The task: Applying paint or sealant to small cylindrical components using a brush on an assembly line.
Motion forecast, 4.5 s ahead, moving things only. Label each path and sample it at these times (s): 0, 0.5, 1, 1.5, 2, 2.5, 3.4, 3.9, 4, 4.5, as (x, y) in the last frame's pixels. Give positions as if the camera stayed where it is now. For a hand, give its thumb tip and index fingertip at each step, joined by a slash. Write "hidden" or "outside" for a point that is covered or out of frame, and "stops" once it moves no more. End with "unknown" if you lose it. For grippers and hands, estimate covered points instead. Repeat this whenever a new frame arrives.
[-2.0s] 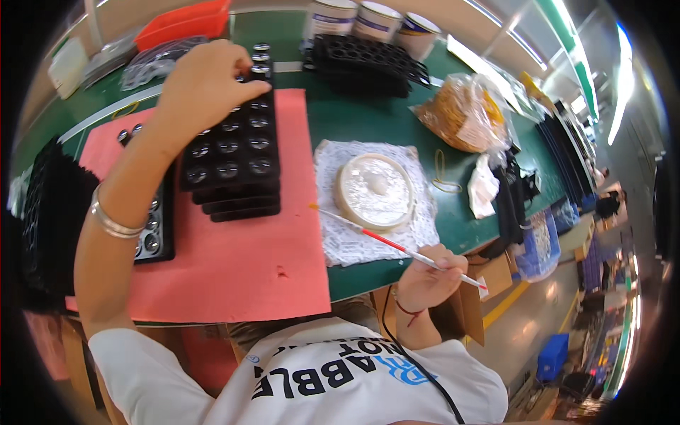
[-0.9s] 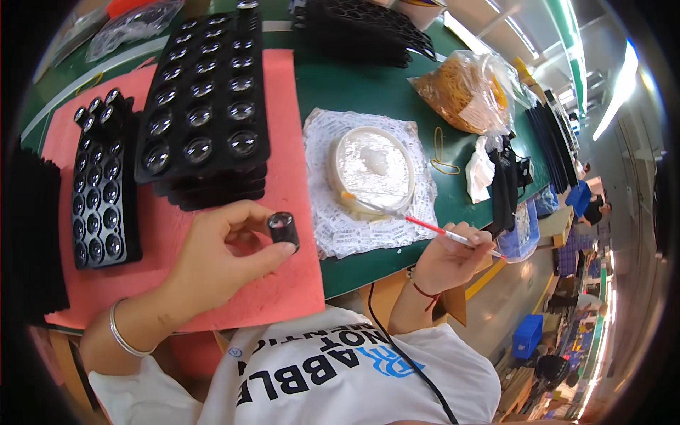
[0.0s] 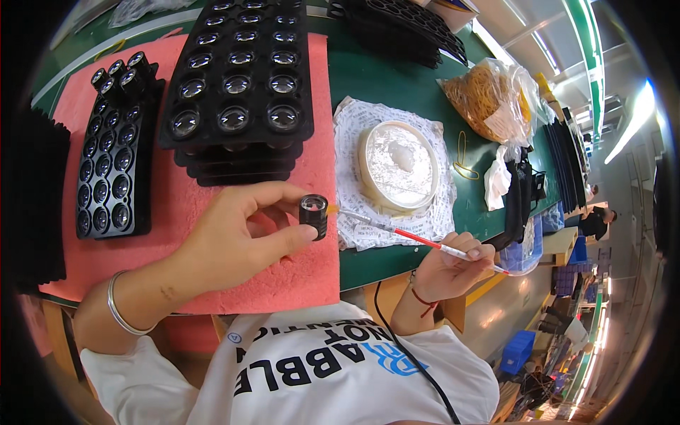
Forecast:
red and white paintbrush: (416, 239) (427, 232) (423, 229) (421, 231) (422, 237) (433, 237) (451, 222) (430, 244) (423, 246) (416, 243)
black cylindrical lens barrel: (313, 216) (222, 270) (95, 98) stops
black cylindrical lens barrel: outside outside outside outside outside (357, 290) (326, 287) (318, 229) stops
left hand: (311, 236)/(314, 211) (203, 284)/(202, 244) (97, 110)/(92, 98) (95, 104)/(85, 87) (284, 5)/outside (318, 270)/(354, 252) (309, 294)/(330, 270) (321, 257)/(315, 236) (320, 252)/(309, 234) (319, 249)/(308, 233)
right hand: (492, 263)/(473, 259) (490, 266)/(471, 263) (488, 263)/(467, 257) (486, 267)/(467, 258) (483, 272)/(464, 264) (496, 276)/(475, 265) (513, 258)/(497, 250) (503, 257)/(485, 256) (501, 259)/(482, 258) (496, 260)/(475, 257)

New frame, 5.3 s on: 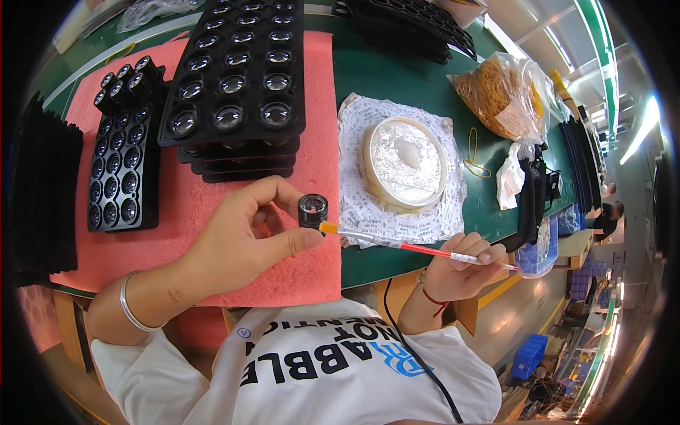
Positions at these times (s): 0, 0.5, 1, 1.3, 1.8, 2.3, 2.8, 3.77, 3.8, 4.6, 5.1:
red and white paintbrush: (419, 249) (433, 240) (419, 244) (426, 240) (435, 229) (434, 224) (432, 225) (466, 228) (465, 229) (422, 240) (421, 239)
black cylindrical lens barrel: (312, 212) (316, 215) (313, 213) (316, 214) (115, 141) (135, 101) stops
black cylindrical lens barrel: outside outside outside outside outside outside outside (302, 247) (304, 247) (309, 217) (315, 220)
left hand: (315, 239)/(306, 215) (313, 237)/(318, 213) (313, 236)/(308, 215) (312, 235)/(318, 212) (128, 173)/(108, 140) (135, 119)/(120, 116) outside (296, 254)/(318, 226) (296, 255)/(317, 226) (306, 242)/(300, 222) (306, 243)/(309, 215)
right hand: (507, 266)/(483, 263) (509, 266)/(488, 261) (500, 272)/(478, 264) (499, 271)/(479, 264) (497, 265)/(478, 264) (496, 264)/(477, 261) (495, 268)/(477, 261) (514, 279)/(494, 260) (513, 278)/(493, 260) (505, 256)/(484, 253) (502, 256)/(481, 252)

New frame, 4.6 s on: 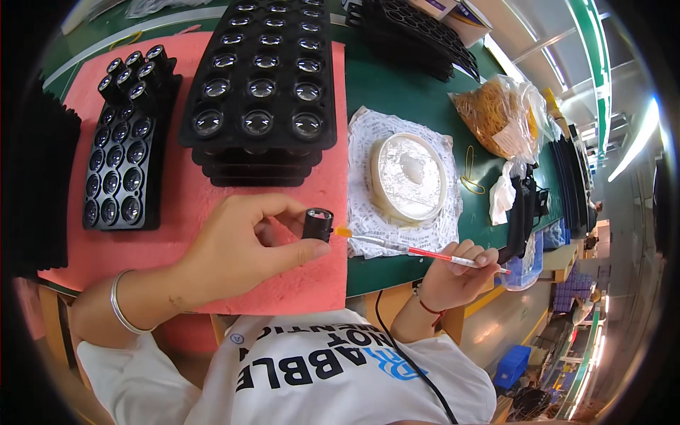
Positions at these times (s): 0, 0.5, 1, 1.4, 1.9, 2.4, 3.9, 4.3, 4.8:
red and white paintbrush: (421, 252) (420, 251) (432, 241) (444, 238) (438, 236) (430, 243) (461, 268) (453, 256) (458, 233)
black cylindrical lens barrel: (317, 226) (323, 230) (325, 230) (249, 296) (112, 103) hidden hidden hidden (117, 104)
black cylindrical lens barrel: hidden hidden hidden hidden hidden hidden hidden (253, 143) (202, 124)
black plastic tray with round pockets: (263, 66) (263, 66) (263, 66) (263, 66) (263, 66) (263, 66) (430, 30) (418, 25) (418, 25)
left hand: (317, 252)/(309, 232) (318, 253)/(319, 225) (314, 252)/(323, 225) (218, 257)/(217, 237) (123, 117)/(109, 104) (148, 57)/(123, 17) (453, 60)/(463, 42) (198, 175)/(180, 105) (206, 147)/(178, 133)
right hand: (499, 268)/(480, 265) (496, 269)/(477, 264) (497, 270)/(484, 264) (497, 275)/(486, 270) (494, 274)/(480, 270) (491, 277)/(474, 271) (492, 291)/(478, 279) (495, 289)/(479, 278) (500, 271)/(485, 260)

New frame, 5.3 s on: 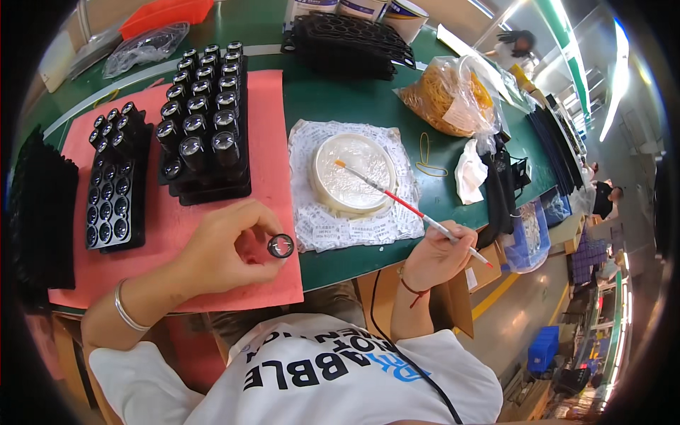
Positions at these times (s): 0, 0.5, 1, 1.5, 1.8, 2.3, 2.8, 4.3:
red and white paintbrush: (414, 211) (420, 225) (411, 208) (360, 238) (357, 234) (369, 227) (356, 252) (359, 240)
black cylindrical lens barrel: (279, 246) (266, 224) (265, 217) (270, 218) stops
left hand: (276, 262)/(273, 236) (263, 245)/(262, 221) (260, 237)/(259, 217) (265, 239)/(258, 223) (265, 238)/(257, 222) (262, 232)/(262, 210) (263, 238)/(257, 212) (264, 234)/(263, 220)
right hand: (474, 242)/(456, 234) (479, 261)/(460, 244) (486, 237)/(462, 233) (461, 255)/(436, 251) (459, 255)/(434, 251) (463, 255)/(444, 252) (459, 270)/(436, 266) (454, 268)/(442, 261)

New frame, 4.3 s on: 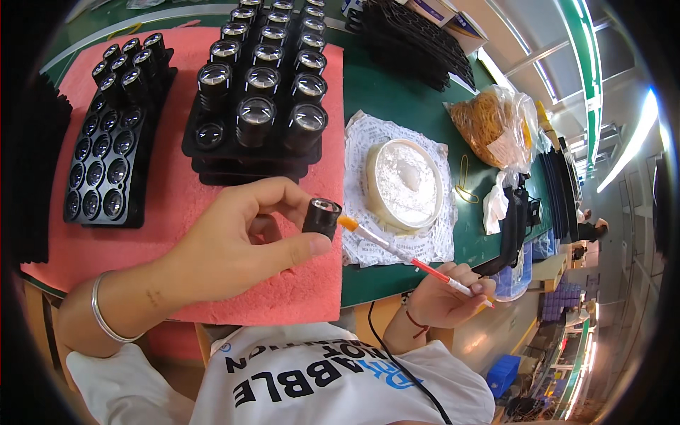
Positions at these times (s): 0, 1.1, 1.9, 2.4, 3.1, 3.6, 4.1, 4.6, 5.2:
red and white paintbrush: (419, 263) (426, 253) (439, 207) stops
black cylindrical lens barrel: (321, 220) (319, 216) (307, 231) (310, 243) (337, 274) (338, 271) stops
white wiping cloth: (495, 205) (495, 205) (495, 205) (519, 203) (384, 296) (373, 289) (367, 291) stops
left hand: (323, 245)/(315, 223) (316, 237)/(319, 209) (305, 254)/(306, 222) (304, 267)/(306, 233) (317, 286)/(340, 252) (305, 277)/(343, 252) (317, 278)/(347, 247) (315, 279)/(343, 250) (315, 281)/(341, 249)
right hand: (486, 299)/(474, 290) (483, 297)/(478, 295) (513, 224)/(513, 224) (531, 225)/(530, 223) (411, 285)/(405, 285) (401, 275)/(401, 276) (393, 278)/(393, 274) (385, 273)/(385, 269) (383, 270)/(381, 265)

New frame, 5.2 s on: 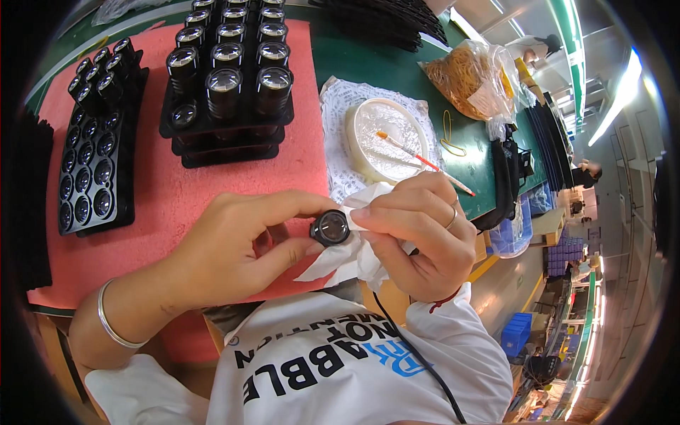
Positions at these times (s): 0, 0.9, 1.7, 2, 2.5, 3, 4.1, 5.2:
black cylindrical lens barrel: (330, 227) (315, 220) (314, 217) (314, 218) (311, 218) (307, 209) (306, 212) (311, 200)
white wiping cloth: (356, 244) (341, 244) (338, 247) (337, 248) (367, 222) (343, 219) (340, 218) (349, 230)
left hand: (307, 245)/(328, 209) (307, 238)/(298, 195) (306, 234)/(295, 193) (302, 236)/(300, 192) (296, 234)/(300, 197) (296, 228)/(297, 193) (289, 228)/(296, 197) (283, 219)/(307, 176)
right hand: (373, 224)/(369, 217) (344, 257)/(339, 252) unknown

